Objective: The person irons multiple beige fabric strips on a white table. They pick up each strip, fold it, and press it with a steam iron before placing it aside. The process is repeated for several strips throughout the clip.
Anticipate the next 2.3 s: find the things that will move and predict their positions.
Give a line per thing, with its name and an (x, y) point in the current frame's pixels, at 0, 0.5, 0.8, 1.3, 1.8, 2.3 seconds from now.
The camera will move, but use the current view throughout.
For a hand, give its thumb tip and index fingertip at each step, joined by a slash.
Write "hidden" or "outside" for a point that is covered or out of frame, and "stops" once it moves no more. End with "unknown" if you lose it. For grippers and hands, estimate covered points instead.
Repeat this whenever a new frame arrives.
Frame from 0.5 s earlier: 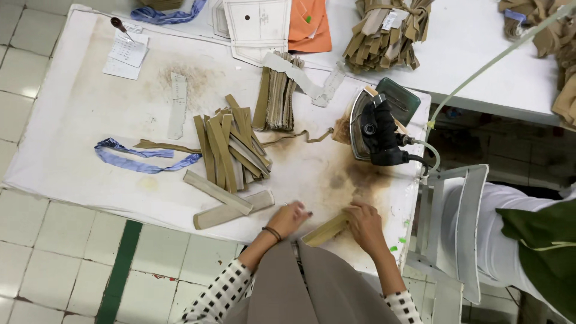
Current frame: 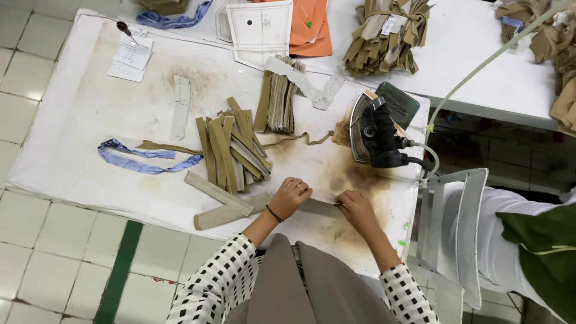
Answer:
left hand: (308, 191)/(309, 192) (291, 198)/(288, 197) (285, 197)/(282, 199) stops
right hand: (338, 206)/(337, 202) (350, 215)/(352, 215) (351, 213)/(356, 217) stops

